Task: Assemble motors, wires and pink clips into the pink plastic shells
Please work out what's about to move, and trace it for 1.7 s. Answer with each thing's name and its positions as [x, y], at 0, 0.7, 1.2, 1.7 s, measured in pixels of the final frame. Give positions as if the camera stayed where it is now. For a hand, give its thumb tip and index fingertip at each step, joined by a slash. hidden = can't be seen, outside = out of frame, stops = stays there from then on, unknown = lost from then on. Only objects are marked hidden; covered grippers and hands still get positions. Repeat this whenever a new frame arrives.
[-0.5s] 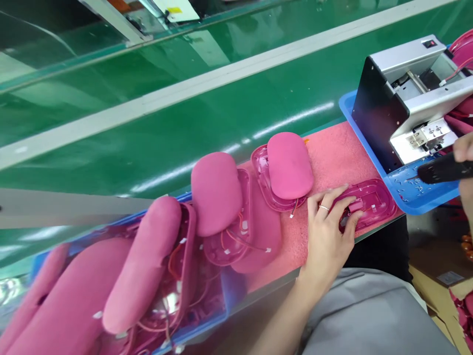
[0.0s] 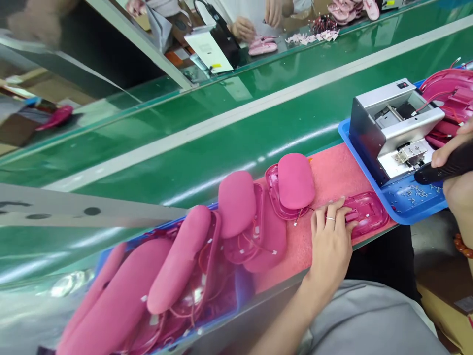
open pink plastic shell: [355, 215] [352, 219] [345, 218] [352, 210]
small black motor with wires: [340, 224] [346, 222] [349, 215] [351, 208]
left hand: [348, 221]/[350, 214] [339, 221]/[343, 218] [339, 227]/[346, 226] [347, 222]/[347, 215]

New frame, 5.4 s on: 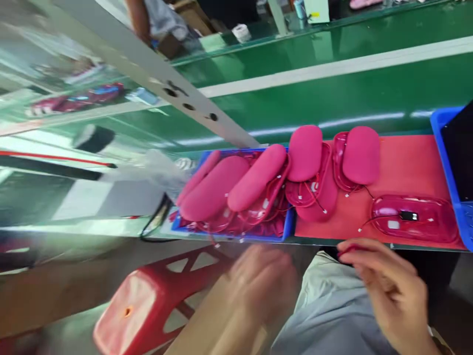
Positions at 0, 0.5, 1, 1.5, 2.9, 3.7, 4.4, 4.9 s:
open pink plastic shell: [414, 219] [421, 213] [426, 209] [423, 206] [408, 210] [410, 211] [403, 207] [404, 208]
small pink clip: [350, 250] [430, 202] hidden hidden [437, 212] [439, 212] [441, 211] [450, 227]
left hand: [310, 249]/[313, 248] [404, 217]/[406, 216] [402, 214]/[408, 221] [404, 211]/[409, 221] [411, 229]/[412, 237] [412, 239]/[411, 241] [400, 219]/[404, 219] [411, 237]/[417, 238]
right hand: [360, 262]/[344, 260] [434, 206]/[425, 201] [435, 207]/[430, 202] [446, 210]/[430, 205] [434, 213]/[433, 210] [433, 215]/[434, 209] [431, 215]/[437, 208] [452, 231]/[437, 233]

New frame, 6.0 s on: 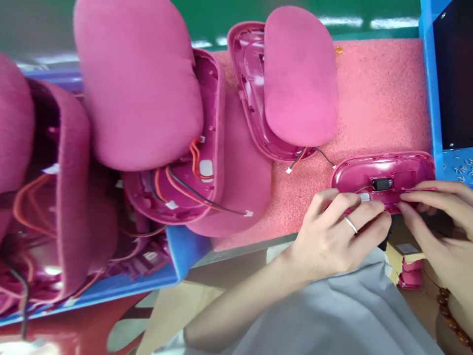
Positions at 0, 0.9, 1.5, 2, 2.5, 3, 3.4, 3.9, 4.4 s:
open pink plastic shell: [383, 181] [377, 184] [374, 182] [372, 182] [382, 179] [379, 181] [377, 182] [391, 188] [392, 184]
small pink clip: [414, 192] [388, 185] [387, 182] [382, 181] [383, 180] [384, 178] [382, 181] [389, 183] [388, 180]
left hand: [381, 222]/[387, 223] [361, 185]/[363, 187] [358, 189]/[361, 191] [357, 187]/[361, 190] [379, 183]/[382, 183] [383, 187]/[381, 183] [382, 186]/[381, 189] [385, 187]/[390, 184] [390, 190]/[390, 187]
right hand: [407, 197]/[406, 202] [384, 185]/[383, 179] [367, 212]/[359, 197] [386, 180]/[382, 190] [391, 180]/[387, 189] [408, 171]/[393, 189] [406, 169]/[395, 181] [408, 176]/[394, 175] [413, 176]/[393, 180]

